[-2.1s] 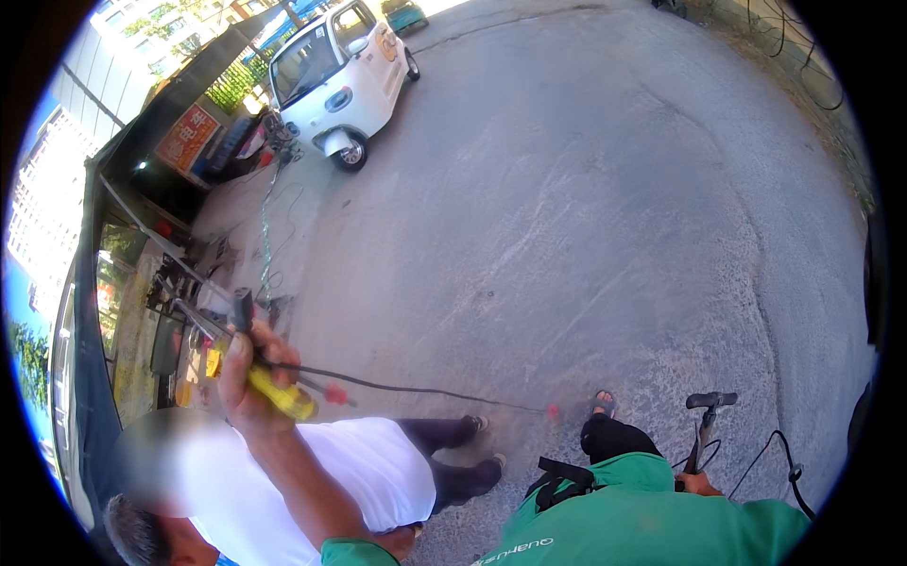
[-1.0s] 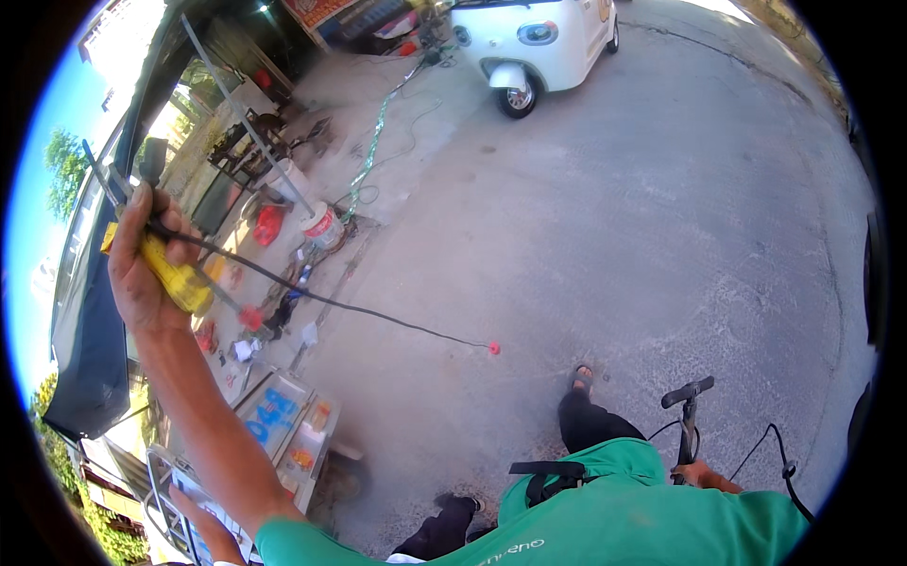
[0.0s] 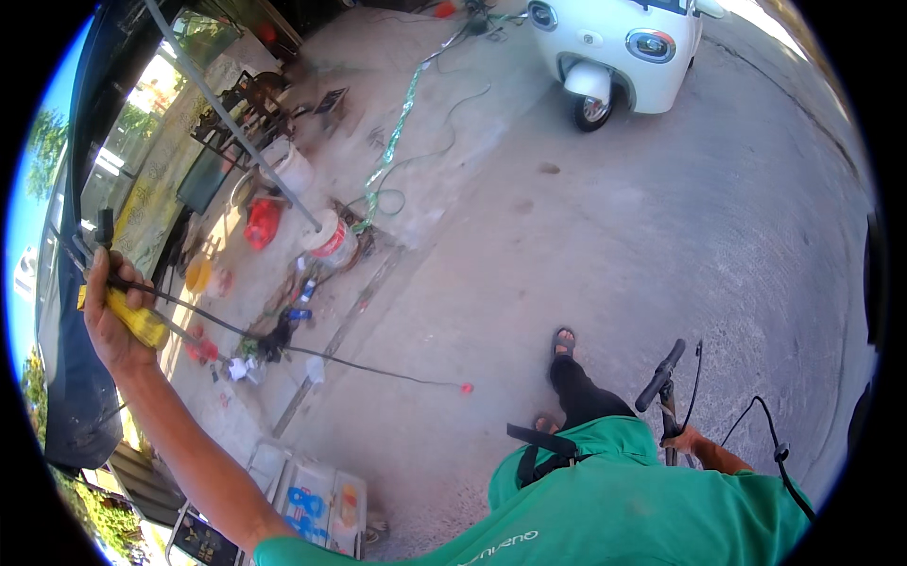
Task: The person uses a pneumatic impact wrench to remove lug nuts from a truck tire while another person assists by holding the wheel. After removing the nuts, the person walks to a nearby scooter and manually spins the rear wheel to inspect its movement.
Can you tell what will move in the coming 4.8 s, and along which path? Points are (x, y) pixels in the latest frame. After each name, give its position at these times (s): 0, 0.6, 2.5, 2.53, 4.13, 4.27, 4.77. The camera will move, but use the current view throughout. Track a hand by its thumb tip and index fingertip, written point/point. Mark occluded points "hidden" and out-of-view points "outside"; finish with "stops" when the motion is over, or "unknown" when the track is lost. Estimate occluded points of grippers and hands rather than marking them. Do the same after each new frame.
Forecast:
bunch of hand tools with yellow handles and black cord: (130, 314) (172, 202) (390, 200) stops
black T-handle air pump: (669, 422) (615, 245) (436, 175) stops
left hand: (99, 253)/(112, 258) (150, 179)/(162, 183) (391, 209)/(391, 214) (390, 209)/(392, 214) (528, 229)/(536, 234) (545, 237)/(552, 241) (615, 324)/(611, 326)
right hand: (662, 445)/(665, 442) (615, 271)/(620, 274) (440, 179)/(447, 180) (441, 179)/(448, 180) (403, 171)/(405, 175) (402, 176)/(404, 180) (400, 217)/(402, 219)

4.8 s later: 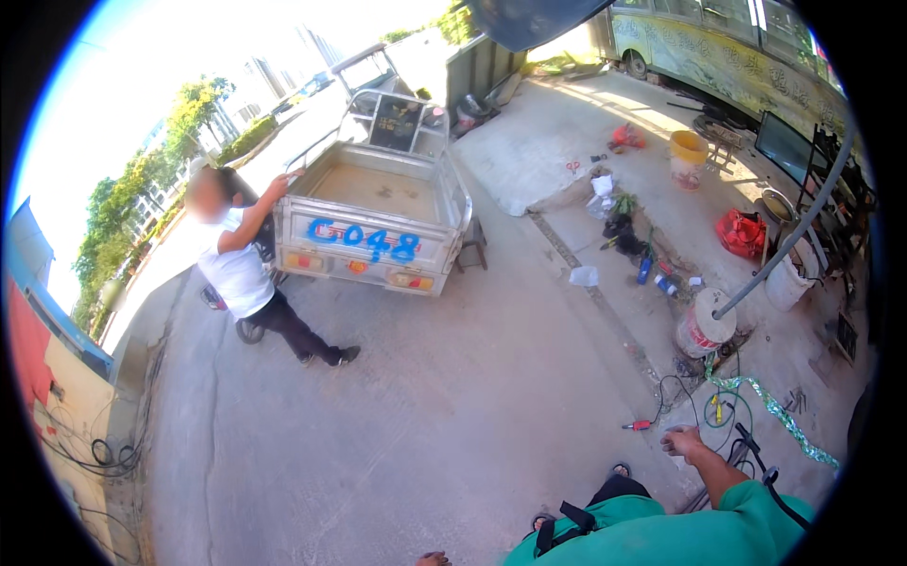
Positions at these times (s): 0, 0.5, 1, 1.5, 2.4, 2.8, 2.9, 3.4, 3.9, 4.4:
silver cargo tricycle marked C048: (376, 191) (376, 191) (370, 203) (372, 212) (372, 210) (374, 207) (376, 207) (376, 205) (366, 206) (366, 206)
left hand: (440, 561)/(445, 558) (422, 514)/(427, 513) (414, 468)/(417, 465) (369, 390)/(370, 392) (493, 372)/(499, 380) (531, 398)/(536, 404) (540, 406)/(544, 412) (527, 398)/(532, 405) (527, 362)/(534, 369) (523, 376)/(528, 380)
right hand: (666, 435)/(665, 435) (567, 306)/(569, 307) (451, 229)/(453, 226) (452, 223)/(453, 217) (430, 212)/(431, 210) (420, 210)/(422, 207) (418, 208)/(419, 206) (419, 206)/(421, 203) (414, 246)/(415, 247) (403, 277)/(405, 277)

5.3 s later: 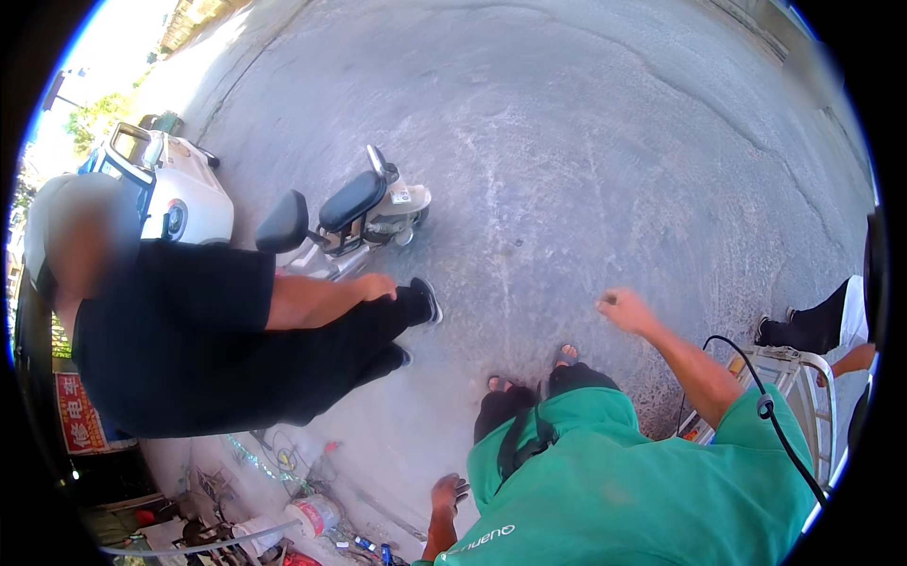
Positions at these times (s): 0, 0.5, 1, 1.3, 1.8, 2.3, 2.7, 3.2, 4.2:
left hand: (457, 477)/(458, 476) (461, 416)/(462, 417) (460, 330)/(460, 334) (473, 275)/(470, 276) (441, 296)/(437, 297) (434, 283)/(430, 286) (427, 274)/(423, 276) (427, 282)/(423, 284) (430, 271)/(425, 272)
right hand: (599, 308)/(604, 307) (520, 256)/(525, 262) (465, 228)/(473, 236) (434, 235)/(443, 242) (405, 230)/(409, 239) (406, 231)/(413, 240) (404, 232)/(407, 239) stops

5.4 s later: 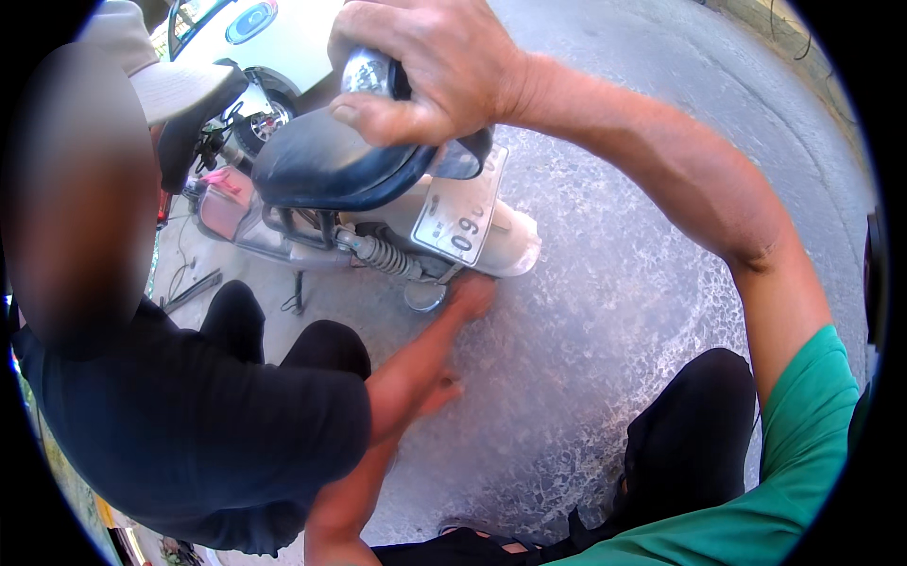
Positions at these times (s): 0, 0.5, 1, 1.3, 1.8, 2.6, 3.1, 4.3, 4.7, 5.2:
pink and silver electric scooter: (312, 233) (312, 233) (312, 233) (312, 233) (315, 229) (315, 233) (316, 230) (322, 212) (327, 213) (345, 204)
left hand: (463, 392)/(459, 380) (466, 370)/(462, 359) (445, 354)/(441, 341) (421, 336)/(408, 315) (435, 355)/(429, 342) (430, 355)/(425, 343) (400, 351)/(399, 340) (378, 326)/(383, 318) (404, 349)/(409, 342) unknown
right hand: (357, 147)/(373, 84) (356, 147)/(364, 78) (365, 116)/(365, 62) (380, 106)/(382, 72) (385, 94)/(380, 71) (385, 106)/(389, 81) (387, 76)/(402, 46) outside outside outside

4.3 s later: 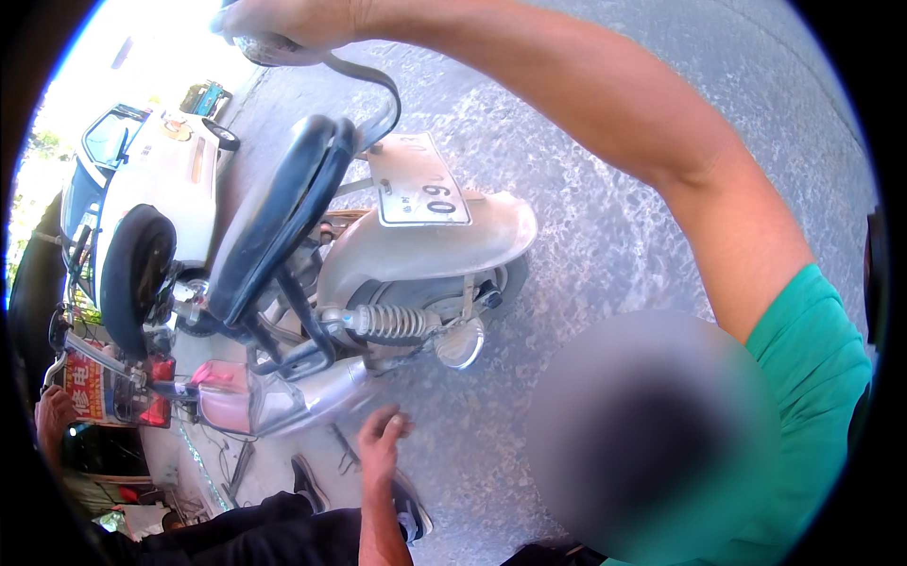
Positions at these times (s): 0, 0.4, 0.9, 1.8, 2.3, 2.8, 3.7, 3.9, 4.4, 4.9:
pink and silver electric scooter: (305, 351) (308, 350) (314, 339) (311, 320) (305, 303) (307, 315) (325, 358) (331, 352) stops
left hand: (400, 415)/(399, 404) (427, 417)/(427, 406) unknown
right hand: (257, 62)/(253, 47) (299, 71)/(299, 26) (304, 64)/(287, 35) (307, 56)/(301, 37) (315, 35)/(309, 27) (381, 90)/(369, 63) (450, 362)/(435, 329) (465, 337)/(442, 313) (469, 322)/(437, 301) (478, 316)/(455, 293)

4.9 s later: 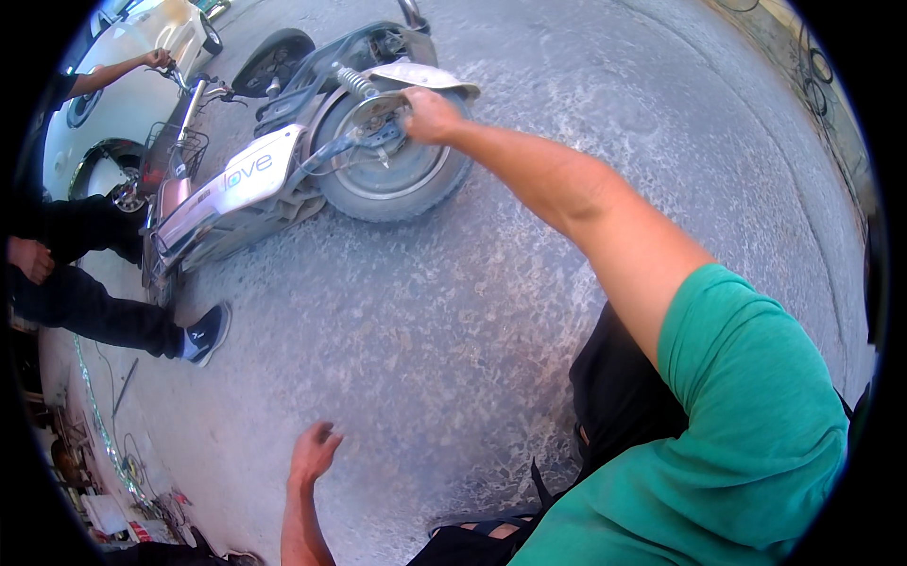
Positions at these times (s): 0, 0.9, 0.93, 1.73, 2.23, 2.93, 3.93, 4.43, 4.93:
left hand: (338, 437)/(329, 428) (330, 441)/(322, 432) (331, 441)/(322, 432) (343, 436)/(334, 429) (350, 407)/(343, 398) (378, 174)/(334, 146) (383, 171)/(337, 137) stops
right hand: (407, 116)/(398, 92) (411, 146)/(423, 141) (416, 147)/(429, 142) (453, 120)/(465, 146) (456, 142)/(473, 169) (446, 145)/(462, 178) (449, 138)/(474, 162) stops

